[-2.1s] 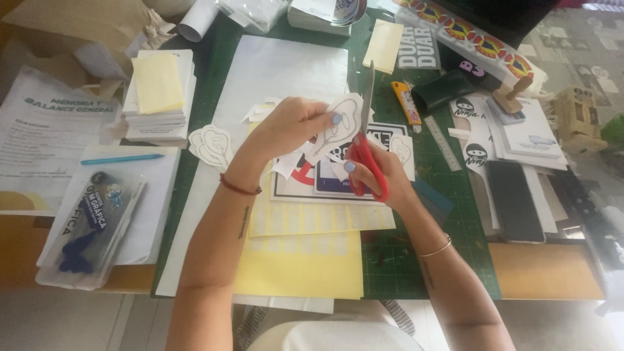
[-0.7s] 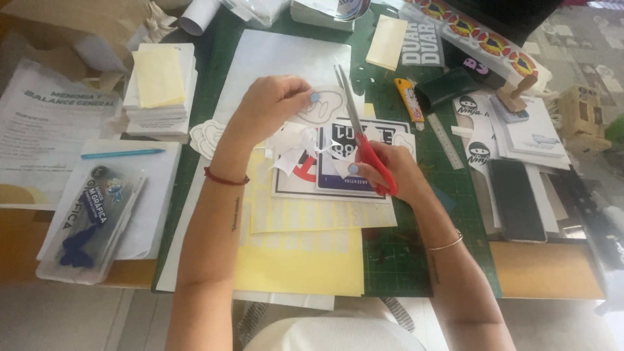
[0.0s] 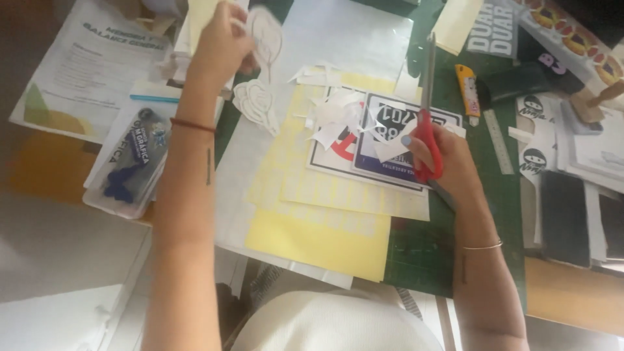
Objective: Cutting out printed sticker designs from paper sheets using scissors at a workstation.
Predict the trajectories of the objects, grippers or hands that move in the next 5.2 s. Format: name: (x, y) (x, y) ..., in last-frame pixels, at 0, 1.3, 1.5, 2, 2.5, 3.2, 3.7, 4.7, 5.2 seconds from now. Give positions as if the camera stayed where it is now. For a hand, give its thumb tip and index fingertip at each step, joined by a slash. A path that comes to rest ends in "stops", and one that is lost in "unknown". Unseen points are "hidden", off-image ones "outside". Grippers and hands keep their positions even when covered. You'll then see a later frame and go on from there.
red-handled scissors: (425, 122) (422, 126) (424, 129) (416, 166) (405, 154) stops
trimmed white line-drawing sticker: (264, 39) (262, 102) (260, 103) (260, 102) (260, 102) hidden hidden hidden hidden
stack of cut-out white stickers: (253, 103) (253, 103) (253, 103) (253, 103) (253, 103) (268, 109) (268, 110) (223, 68) (224, 66)
left hand: (248, 38)/(246, 23) (248, 95)/(240, 94) (241, 85)/(238, 91) (230, 85)/(231, 87) (236, 109)/(232, 112) (261, 137)/(252, 109) (271, 135)/(250, 108) (231, 73)/(250, 61) (242, 75)/(245, 62)
right hand: (407, 139)/(410, 148) (407, 144)/(409, 150) (405, 160)/(429, 145) (444, 187)/(438, 174) (305, 102)/(295, 94) (264, 85)/(262, 90) (268, 93)/(260, 87) (230, 25)/(219, 19) (247, 41)/(253, 51)

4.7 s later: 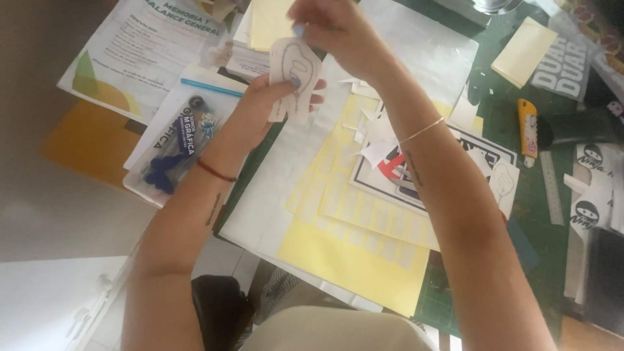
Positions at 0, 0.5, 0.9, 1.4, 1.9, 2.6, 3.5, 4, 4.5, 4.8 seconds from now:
red-handled scissors: (504, 218) (504, 218) (504, 218) (504, 218) (504, 218) (504, 218) (465, 195) (461, 201) (485, 258) (491, 274)
stack of cut-out white stickers: (293, 76) (292, 73) (296, 71) (306, 77) (320, 77) (368, 65) (326, 82) (310, 88) stops
left hand: (298, 81)/(316, 69) (307, 84)/(309, 68) (305, 78)/(307, 66) (311, 88)/(310, 81) (330, 86)/(337, 76) (378, 63)/(387, 80) (329, 88)/(322, 70) (378, 124)/(383, 93) (448, 188)/(465, 173) (495, 194)/(499, 163)
right hand: (304, 29)/(295, 21) (317, 47)/(319, 58) (322, 59)/(328, 62) (325, 61)/(328, 59) (338, 53)/(340, 69) (473, 75)/(459, 77) (450, 200)/(458, 188) (449, 211)/(447, 194) (475, 269)/(484, 252) (485, 281)/(490, 265)

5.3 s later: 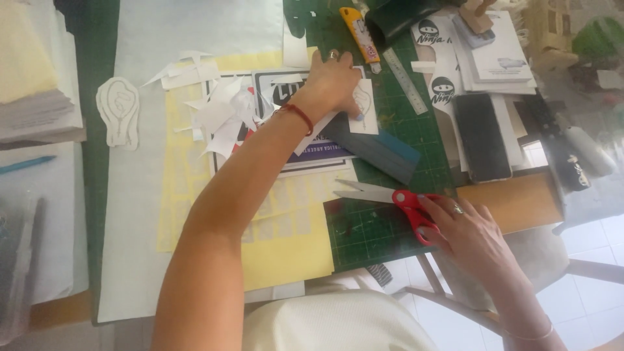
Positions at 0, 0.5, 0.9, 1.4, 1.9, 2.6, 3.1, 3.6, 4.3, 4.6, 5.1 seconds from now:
red-handled scissors: (402, 199) (420, 207) (434, 209) (382, 84) (241, 118) (245, 119) (244, 117) (248, 116) (245, 123) (246, 118) (254, 111)
rectangular paper with line drawing: (363, 105) (365, 108) (375, 102) (304, 73) (225, 69) (245, 79) (242, 77) (231, 77) (241, 86) (234, 88) (218, 88)
left hand: (361, 118)/(355, 79) (360, 116)/(363, 71) (372, 98)/(389, 75) (298, 59)/(305, 53) (211, 53)/(219, 39) (233, 64)/(239, 51) (233, 64)/(235, 43) (224, 62)/(228, 34) (232, 74)/(240, 50) (223, 74)/(232, 48) (208, 72)/(220, 45)
right hand: (422, 229)/(422, 201) (441, 236)/(445, 207) (443, 245)/(436, 202) (371, 102)/(378, 69) (268, 120)/(266, 111) (267, 128)/(270, 122) (271, 129)/(276, 128) (280, 132)/(285, 130) (278, 127)/(271, 136) (281, 130)/(280, 131) (290, 131)/(294, 130)

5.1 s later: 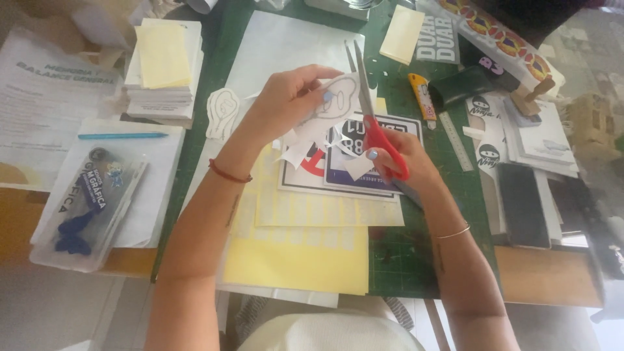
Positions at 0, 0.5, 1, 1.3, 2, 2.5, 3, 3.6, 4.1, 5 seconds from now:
red-handled scissors: (371, 122) (378, 130) (385, 121) (401, 110) (414, 114) (357, 132) (365, 129) stops
rectangular paper with line drawing: (331, 105) (322, 102) (318, 88) (352, 87) (379, 118) (343, 81) (350, 87) (347, 88) (343, 89) (350, 96)
left hand: (328, 92)/(338, 77) (315, 85)/(328, 81) (311, 75)/(315, 71) (341, 84)/(333, 83) (360, 123)/(355, 131) (345, 86)/(333, 95) (350, 93)/(340, 99) (345, 90)/(349, 99) (340, 87)/(343, 100) (343, 89)/(348, 107)
right hand: (366, 153)/(365, 154) (376, 154)/(378, 159) (384, 143)/(368, 150) (360, 139)/(371, 115) (391, 123)/(418, 91) (341, 156)/(339, 146) (348, 152)/(347, 146) (352, 150)/(353, 150) (350, 152)/(350, 152) (347, 152)/(347, 152)

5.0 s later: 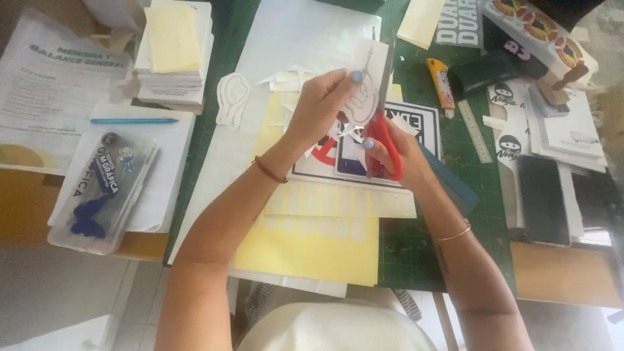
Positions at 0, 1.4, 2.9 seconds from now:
red-handled scissors: (379, 119) (389, 128) (429, 100)
rectangular paper with line drawing: (366, 83) (375, 97) (361, 110)
left hand: (358, 75)/(363, 94) (371, 88)/(371, 108) (363, 82)/(361, 68)
right hand: (360, 142)/(360, 141) (367, 146)/(367, 138) (386, 124)/(403, 99)

